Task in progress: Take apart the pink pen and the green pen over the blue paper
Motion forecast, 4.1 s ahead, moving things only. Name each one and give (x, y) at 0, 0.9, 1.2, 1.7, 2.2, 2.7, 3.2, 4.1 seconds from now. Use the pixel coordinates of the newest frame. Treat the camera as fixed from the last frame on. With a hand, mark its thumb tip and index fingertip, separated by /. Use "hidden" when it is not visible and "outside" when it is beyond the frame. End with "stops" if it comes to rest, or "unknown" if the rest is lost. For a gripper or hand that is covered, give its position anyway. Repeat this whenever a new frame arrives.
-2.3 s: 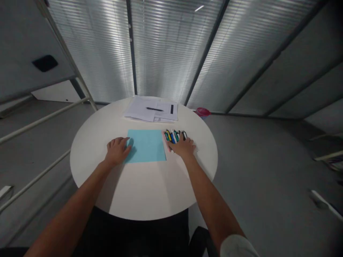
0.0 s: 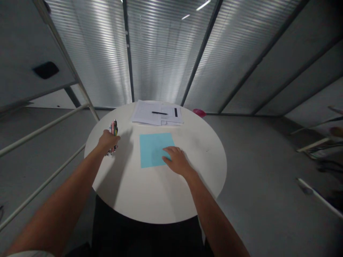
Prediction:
bunch of pens: (113, 138) (109, 137) (108, 138) (106, 141) (105, 144) (105, 144) (107, 142) (108, 146)
pink pen: (113, 131) (118, 138) (120, 140) (137, 139) (137, 139) (131, 137) (123, 137) (120, 144)
left hand: (120, 139)/(113, 136) (116, 134)/(99, 130) (118, 135)/(105, 130) (129, 138)/(113, 131) (133, 132)/(122, 125) (131, 141)/(129, 133) (124, 144)/(122, 132) (154, 174)/(155, 162)
right hand: (164, 157)/(163, 149) (165, 158)/(164, 151) (165, 158)/(164, 151) (166, 159)/(164, 152) (165, 158)/(164, 152) (165, 158)/(164, 152) (166, 158)/(165, 152) (171, 159)/(169, 152)

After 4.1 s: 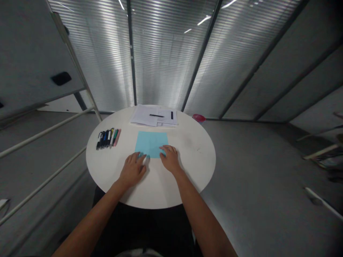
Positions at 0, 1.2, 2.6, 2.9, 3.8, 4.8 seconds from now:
pink pen: (117, 138) (117, 138) (117, 138) (119, 135) (122, 136) (138, 129)
left hand: (145, 165)/(146, 155) (142, 177)/(140, 161) (132, 161)/(133, 157) (124, 143)/(120, 137) (121, 144)/(119, 142) (127, 132)/(130, 133)
right hand: (162, 153)/(160, 148) (156, 178)/(161, 163) (157, 178)/(161, 164) unknown

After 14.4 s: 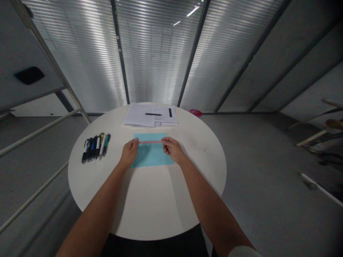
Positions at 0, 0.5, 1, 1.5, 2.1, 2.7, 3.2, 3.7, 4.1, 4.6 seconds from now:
pink pen: (150, 142) (151, 142) (151, 142) (150, 141) (149, 141) (152, 141) (155, 138) (157, 137) (161, 139) (164, 143)
left hand: (137, 139)/(136, 148) (139, 141)/(138, 148) (138, 141)/(138, 147) (137, 139)/(138, 147) (135, 138)/(137, 148) (136, 138)/(139, 139) (133, 138)/(135, 139) (131, 138)/(133, 138) (129, 138)/(130, 138) (132, 138)/(133, 139)
right hand: (163, 142)/(163, 140) (163, 141)/(163, 139) (163, 139)/(163, 141) (165, 137)/(162, 140) (162, 142)/(162, 140) (163, 139)/(163, 140) (168, 136)/(166, 137) (172, 134)/(170, 134) (175, 132)/(173, 134) (175, 132)/(171, 135)

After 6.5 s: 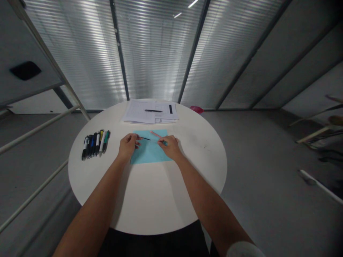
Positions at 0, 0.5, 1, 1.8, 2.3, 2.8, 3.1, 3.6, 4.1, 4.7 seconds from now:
thin dark ink refill: (145, 138) (154, 135) stops
left hand: (137, 134)/(139, 137) (137, 136)/(139, 136) (145, 140)/(142, 138) (149, 143)/(149, 144) (146, 144)/(147, 144) (137, 136)/(138, 134) (131, 134)/(132, 133) stops
right hand: (158, 143)/(158, 143) (163, 141)/(164, 143) (165, 141)/(164, 139) (155, 143)/(154, 143) (159, 143)/(158, 143) (168, 136)/(166, 135) (173, 134)/(171, 133) (170, 138)/(167, 135) (168, 139)/(165, 135) (165, 141)/(162, 138)

